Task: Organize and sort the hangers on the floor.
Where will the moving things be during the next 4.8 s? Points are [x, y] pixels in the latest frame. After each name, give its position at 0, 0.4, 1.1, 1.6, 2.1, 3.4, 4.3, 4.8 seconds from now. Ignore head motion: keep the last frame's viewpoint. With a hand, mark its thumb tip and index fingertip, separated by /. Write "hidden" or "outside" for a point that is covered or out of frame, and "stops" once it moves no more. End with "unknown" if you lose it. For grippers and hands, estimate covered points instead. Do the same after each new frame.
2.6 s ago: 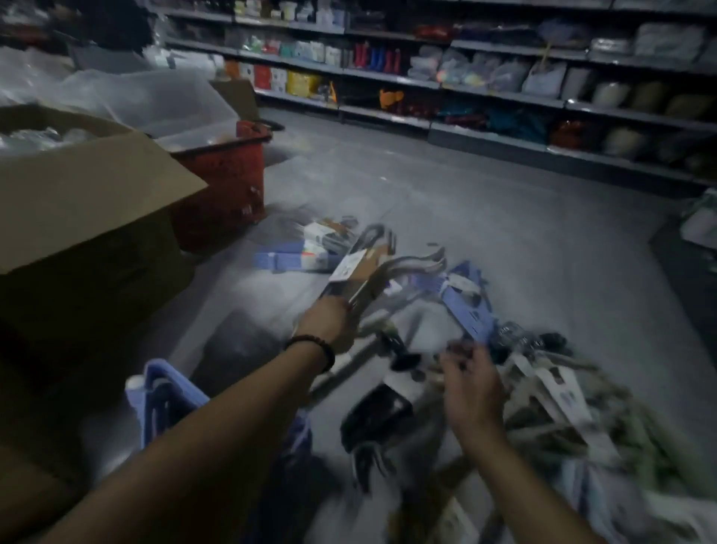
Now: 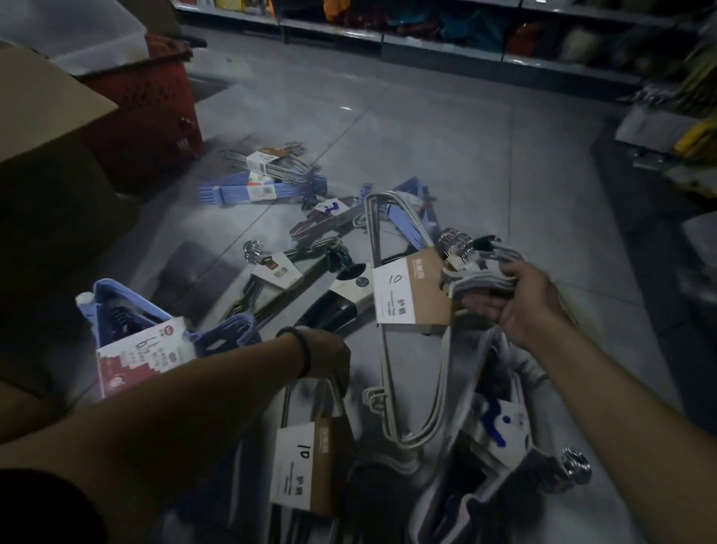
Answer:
grey hanger bundle with brown and white label: [309, 466] [326, 449] [326, 449] hidden hidden hidden hidden hidden
grey hanger bundle with brown and white label: [410, 292] [388, 299] [313, 420] [321, 452] [322, 453] [344, 385] stops
beige hanger bundle with white label: [484, 283] [484, 283] [484, 283] [484, 283] [484, 283] [489, 260] [305, 192] [191, 181]
left hand: [338, 386]/[336, 379] [352, 283]/[360, 296] [304, 357]/[306, 353] [318, 387]/[313, 387] [321, 359]/[315, 353] [431, 253]/[440, 275] [293, 224]/[298, 228] [180, 215]/[189, 220]
right hand: [497, 271]/[477, 276] [470, 289]/[452, 291] [391, 402]/[410, 413] [413, 429]/[409, 423] [399, 380]/[406, 384] [476, 259]/[472, 271] [313, 300]/[310, 297] [183, 230]/[182, 201]

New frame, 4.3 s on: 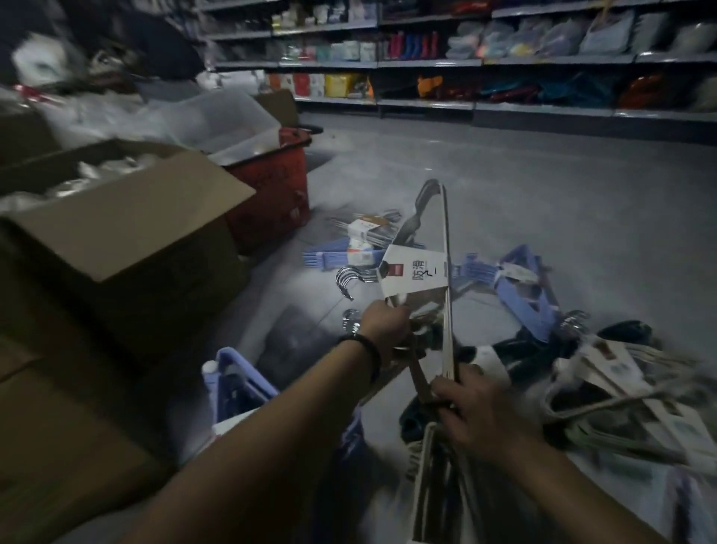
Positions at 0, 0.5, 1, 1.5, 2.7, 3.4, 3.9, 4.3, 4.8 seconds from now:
beige hanger bundle with white label: [414, 271] [296, 254] [279, 280] [289, 302] [293, 332] stops
beige hanger bundle with white label: [611, 370] [611, 370] [611, 370] hidden [605, 365] [612, 362] [606, 284] [509, 278] [377, 272]
left hand: [406, 310]/[410, 313] [293, 290]/[299, 293] [276, 294]/[270, 283] [291, 321]/[301, 303] [548, 410]/[521, 395] [599, 387]/[569, 399] [592, 315]/[571, 338] [505, 315]/[479, 309] [338, 293]/[335, 307]
right hand: [430, 405]/[427, 401] [300, 312]/[302, 283] [290, 332]/[281, 334] [322, 297]/[319, 304] [623, 407]/[623, 396] [617, 396]/[613, 386] [647, 285]/[605, 310] [509, 239]/[516, 258] [389, 279]/[382, 280]

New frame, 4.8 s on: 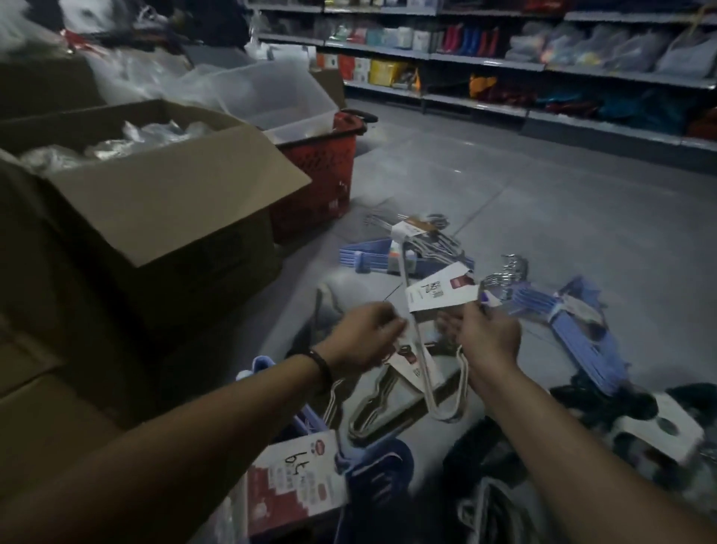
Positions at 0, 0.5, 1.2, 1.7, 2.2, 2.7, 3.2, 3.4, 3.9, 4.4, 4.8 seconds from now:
beige hanger bundle with white label: [440, 292] [341, 295] [327, 323] [327, 327] [330, 318] stops
olive green hanger bundle with white label: [412, 370] [413, 369] [414, 367] [419, 367] [423, 366] [461, 313] [490, 289] [477, 274] [464, 329] [428, 343] [409, 358]
left hand: [409, 318]/[401, 332] [334, 321]/[333, 320] [342, 337]/[329, 328] [338, 364]/[332, 359] [315, 352]/[318, 352] [338, 340]/[325, 334] [480, 287]/[512, 318] [509, 299]/[515, 314] [471, 346]/[462, 330] [429, 392]/[424, 354] [412, 411]/[400, 395]
right hand: [464, 307]/[454, 306] [353, 317]/[348, 306] [374, 403]/[380, 387] [384, 433]/[397, 419] [401, 452]/[407, 420] [480, 308]/[477, 310] [653, 314]/[597, 311] [640, 318]/[568, 315] [502, 427]/[492, 419] [439, 417]/[431, 401] [406, 439]/[400, 425]

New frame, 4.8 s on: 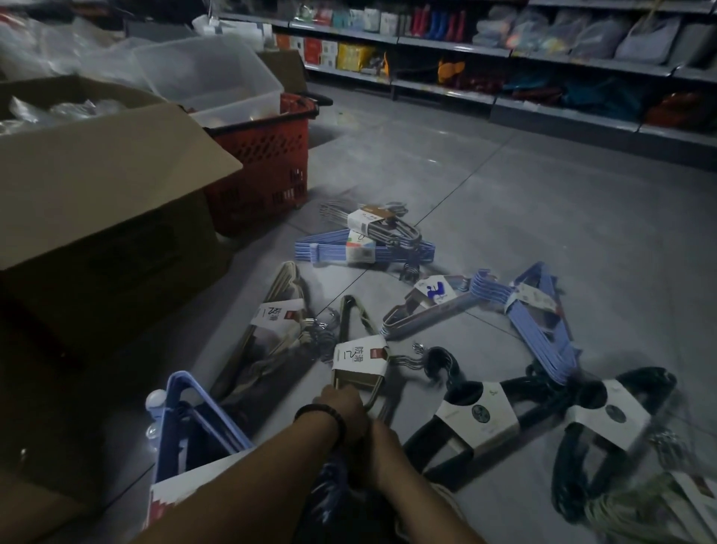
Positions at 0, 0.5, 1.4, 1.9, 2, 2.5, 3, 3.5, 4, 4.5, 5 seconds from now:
olive green hanger bundle with white label: [361, 357] [365, 371] stops
olive green hanger bundle with white label: [683, 499] [683, 499] [713, 526] outside outside outside [532, 280] [421, 296] [411, 351] [412, 346] [425, 344]
left hand: [357, 416]/[347, 397] [433, 417]/[421, 402] [635, 538]/[609, 518] [688, 495]/[647, 484] [692, 485]/[676, 489] outside [483, 314]/[519, 361] [393, 325]/[394, 294] [393, 375]/[401, 317] [402, 347]/[406, 348] [415, 340]/[417, 335]
right hand: [346, 448]/[343, 432] [499, 421]/[499, 426] outside outside outside [711, 387]/[674, 397] [545, 364]/[532, 337] [514, 330]/[490, 330] [483, 340]/[475, 351] [520, 329]/[489, 339] [533, 330]/[511, 343]

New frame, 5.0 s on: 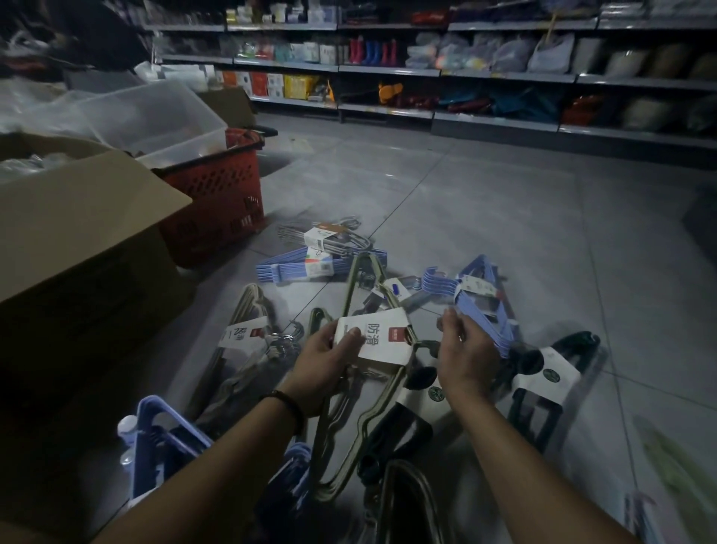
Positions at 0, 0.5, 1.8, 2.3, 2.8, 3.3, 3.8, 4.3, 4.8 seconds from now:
olive green hanger bundle with white label: [375, 337] [337, 327] [332, 357] stops
thin olive green hanger bundle with white label: outside outside outside outside outside outside outside outside [443, 279]
left hand: [358, 331]/[361, 328] [324, 337]/[323, 326] [310, 373]/[302, 360] unknown
right hand: [453, 308]/[441, 323] [403, 319]/[392, 320] [381, 363]/[379, 367] [465, 410]/[460, 418] [629, 399]/[625, 408] outside outside outside [489, 296]/[462, 314]

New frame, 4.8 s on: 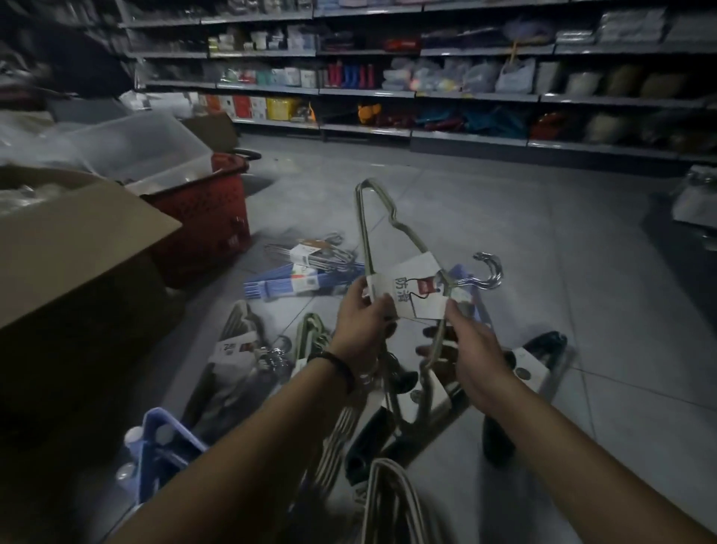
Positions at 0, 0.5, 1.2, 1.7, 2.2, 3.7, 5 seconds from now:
thin olive green hanger bundle with white label: [409, 288] [329, 302] [316, 359] [314, 364] [314, 364] hidden hidden
pink and light blue hanger bundle: [373, 305] [373, 305] [373, 305] [374, 304] [386, 304] [454, 306] [491, 282]
left hand: [388, 303]/[387, 285] [309, 305]/[314, 287] [315, 371]/[305, 352] [344, 378]/[322, 349] [344, 384]/[325, 351] [398, 313]/[393, 320] [435, 286]/[446, 295]
right hand: [451, 301]/[430, 318] [402, 301]/[393, 298] [365, 355]/[362, 355] [348, 332]/[340, 331] [360, 356]/[369, 338] [490, 199]/[495, 223] [627, 321]/[603, 336]

